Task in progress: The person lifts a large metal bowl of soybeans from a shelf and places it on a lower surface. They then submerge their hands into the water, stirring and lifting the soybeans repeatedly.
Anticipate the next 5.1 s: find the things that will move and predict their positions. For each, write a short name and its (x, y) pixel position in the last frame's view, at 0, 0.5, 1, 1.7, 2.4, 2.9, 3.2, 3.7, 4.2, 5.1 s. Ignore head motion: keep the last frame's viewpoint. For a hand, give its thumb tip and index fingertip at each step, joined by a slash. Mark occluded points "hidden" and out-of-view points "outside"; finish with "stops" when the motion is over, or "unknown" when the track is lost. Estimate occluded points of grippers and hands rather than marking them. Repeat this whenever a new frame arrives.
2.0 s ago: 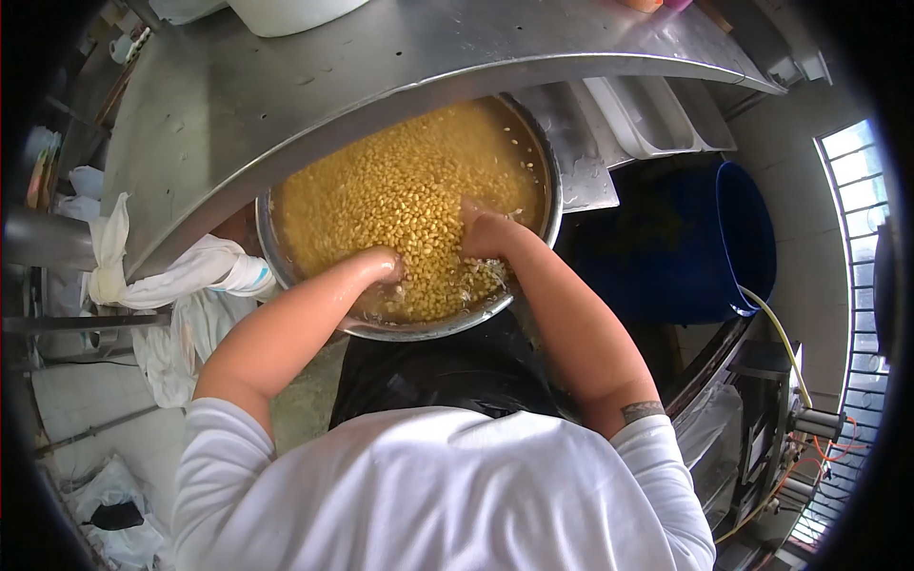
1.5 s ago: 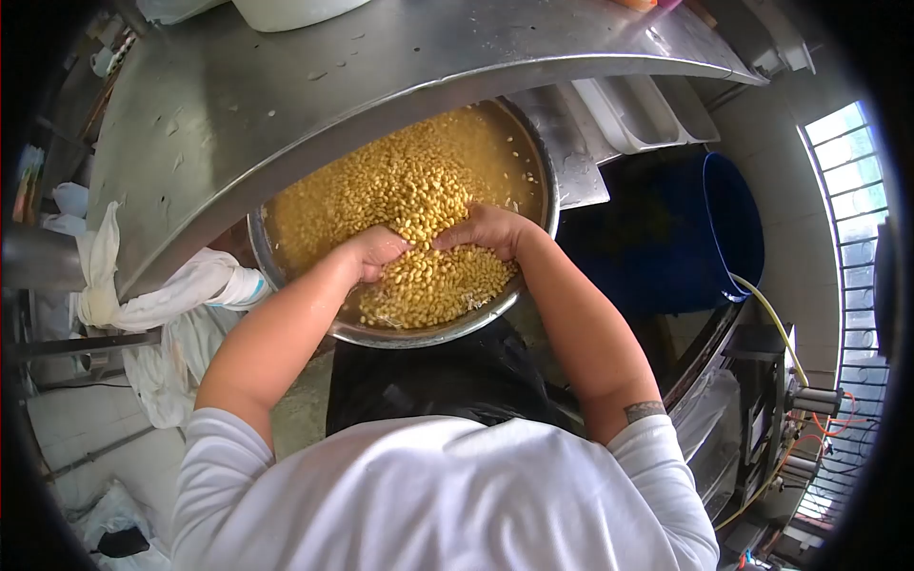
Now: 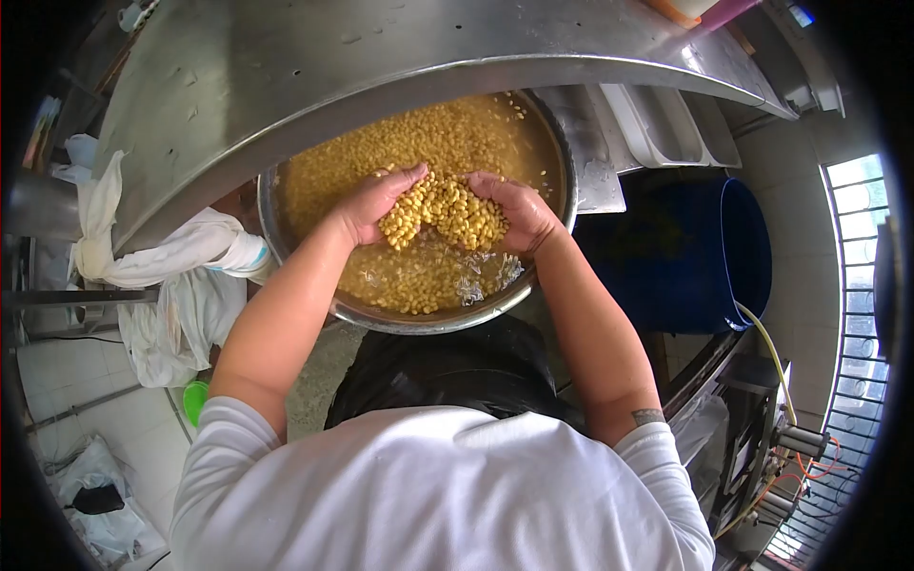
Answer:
soaked yellow soybeans: (440, 213) (418, 208) (412, 198) (419, 224) (417, 214) (416, 212) (422, 217) (442, 226) (451, 238) (454, 245)
left hand: (422, 159)/(435, 175) (393, 193)/(375, 159) (379, 197)/(365, 196) (410, 179)/(415, 194) (413, 167)/(419, 176) (419, 159)/(409, 167) (417, 159)/(408, 168) (411, 190)/(402, 175) (416, 246)/(437, 234) (428, 263)/(437, 250)
right hand: (475, 172)/(454, 178) (449, 209)/(458, 183) (455, 245)/(467, 233) (444, 231)/(446, 225) (440, 220)/(459, 190) (399, 268)/(385, 255) (378, 285)/(367, 281) (447, 188)/(418, 200) (490, 188)/(433, 206) (507, 194)/(439, 212)

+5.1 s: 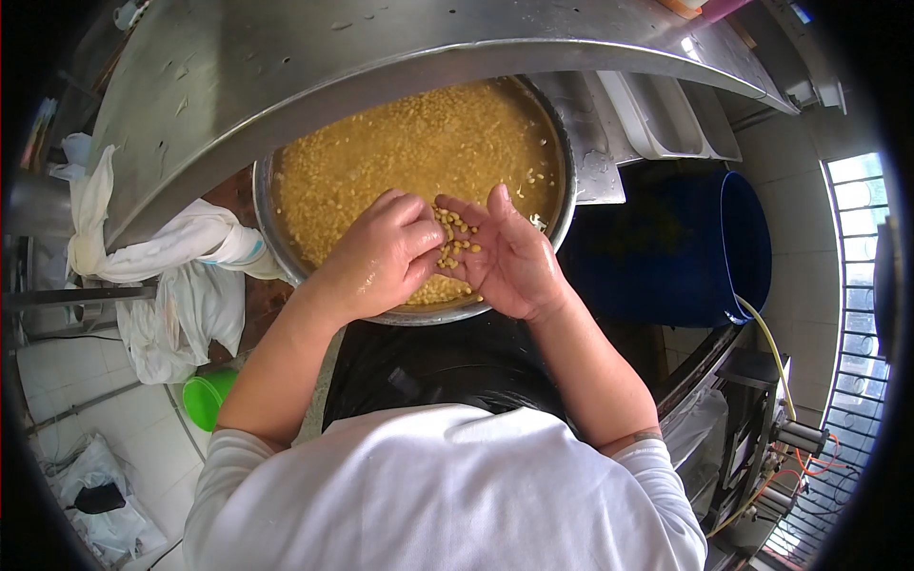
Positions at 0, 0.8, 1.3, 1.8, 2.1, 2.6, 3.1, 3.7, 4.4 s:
soaked yellow soybeans: (451, 236) (419, 185) (419, 185) (419, 185) (419, 185) (419, 185) (407, 188) (411, 201) (398, 195)
single soybean: hidden (385, 211) (436, 227) (529, 264) hidden hidden hidden hidden hidden
left hand: (425, 252)/(434, 239) (374, 209)/(386, 210) (420, 212)/(416, 232) (388, 202)/(367, 196) (386, 187)/(367, 174) (361, 211)/(337, 184) (350, 177)/(320, 163) (340, 149)/(335, 155) (393, 145)/(409, 165)
right hand: (506, 182)/(436, 201) (436, 220)/(437, 183) (442, 232)/(438, 219) (550, 254)/(527, 249) (607, 315)/(604, 315) (570, 265)/(571, 255) (467, 227)/(490, 157) (449, 187)/(482, 157) (422, 172)/(433, 175)

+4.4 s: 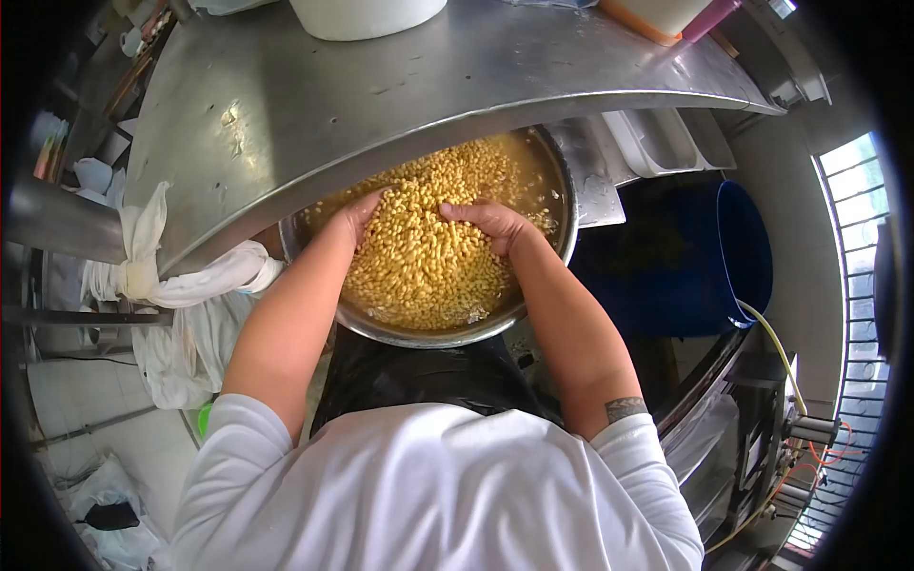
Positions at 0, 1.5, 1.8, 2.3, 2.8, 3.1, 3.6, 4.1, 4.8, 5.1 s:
soaked yellow soybeans: (414, 228) (421, 242) (423, 245) (422, 239) (421, 230) (423, 225) (449, 221) (457, 213) (452, 221) (431, 234)
left hand: (408, 182)/(423, 200) (372, 287)/(365, 258) (375, 275)/(370, 266) (397, 256)/(402, 252) (407, 209)/(416, 213) (391, 186)/(397, 191) (385, 257)/(383, 229) (425, 223)/(422, 191) (446, 274)/(442, 230) (409, 262)/(398, 225)
right hand: (438, 208)/(446, 209) (463, 297)/(451, 259) (462, 270)/(455, 254) (444, 266)/(446, 253) (441, 234)/(426, 212) (463, 182)/(428, 190) (489, 163)/(427, 189) (501, 159)/(436, 178) (463, 179)/(438, 187) (448, 258)/(442, 216)

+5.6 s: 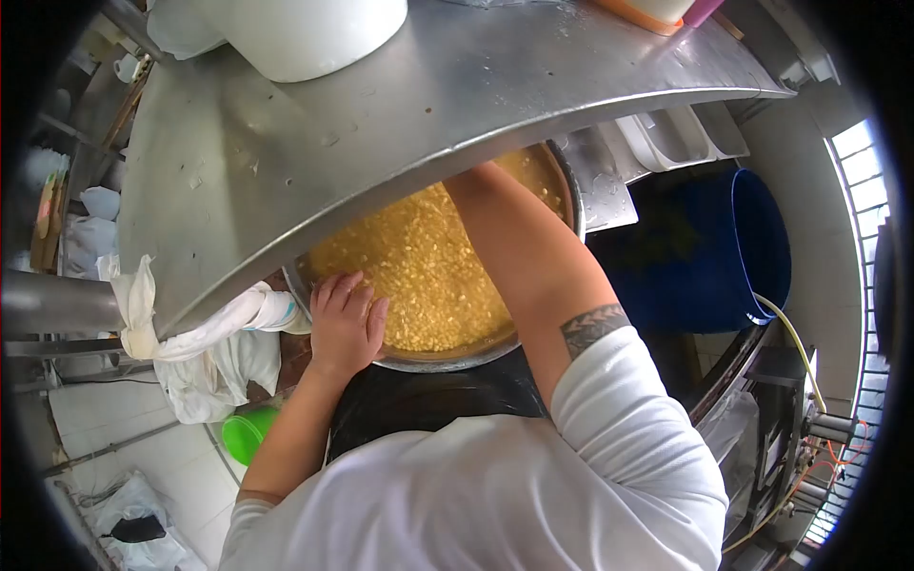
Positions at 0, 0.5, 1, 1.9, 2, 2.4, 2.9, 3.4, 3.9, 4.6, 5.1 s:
soaked yellow soybeans: (426, 264) (428, 267) (427, 253) (427, 263) (427, 263) (433, 250) (434, 252) (430, 232) (432, 227) (428, 233) (426, 241)
left hand: (381, 301)/(368, 281) (378, 295)/(364, 279) (380, 295)/(365, 275) (369, 218)/(353, 196) (368, 181)/(349, 161) (350, 162)/(330, 155) (351, 167)/(345, 165) (372, 161)/(373, 157) (380, 171)/(393, 175) (389, 185)/(411, 191) (390, 190)/(410, 200)
right hand: (404, 150)/(403, 115) (398, 176)/(394, 144) (405, 224)/(415, 210) (434, 240)/(438, 204) (455, 197)/(465, 166) (459, 164)/(488, 149) (451, 171)/(477, 172) (455, 166)/(454, 175) (458, 162)/(440, 174) (458, 178)/(434, 194) (446, 190)/(423, 211)

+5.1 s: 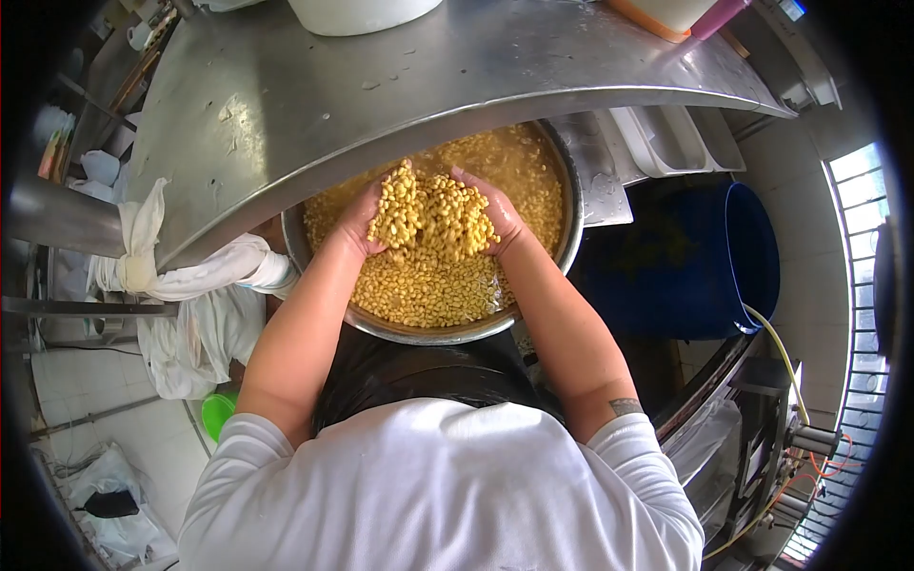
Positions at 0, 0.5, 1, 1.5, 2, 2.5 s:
soaked yellow soybeans: (431, 213) (424, 198) (428, 194) (467, 190) (468, 193) (433, 238)
left hand: (401, 162)/(419, 173) (360, 147)/(397, 153) (348, 149)/(384, 140) (429, 265)/(422, 229) (398, 257)/(396, 248) (387, 216)/(381, 213)
right hand: (455, 166)/(430, 186) (483, 151)/(445, 157) (504, 144)/(444, 152) (522, 140)/(448, 145) (528, 140)/(449, 145) (429, 226)/(436, 178)

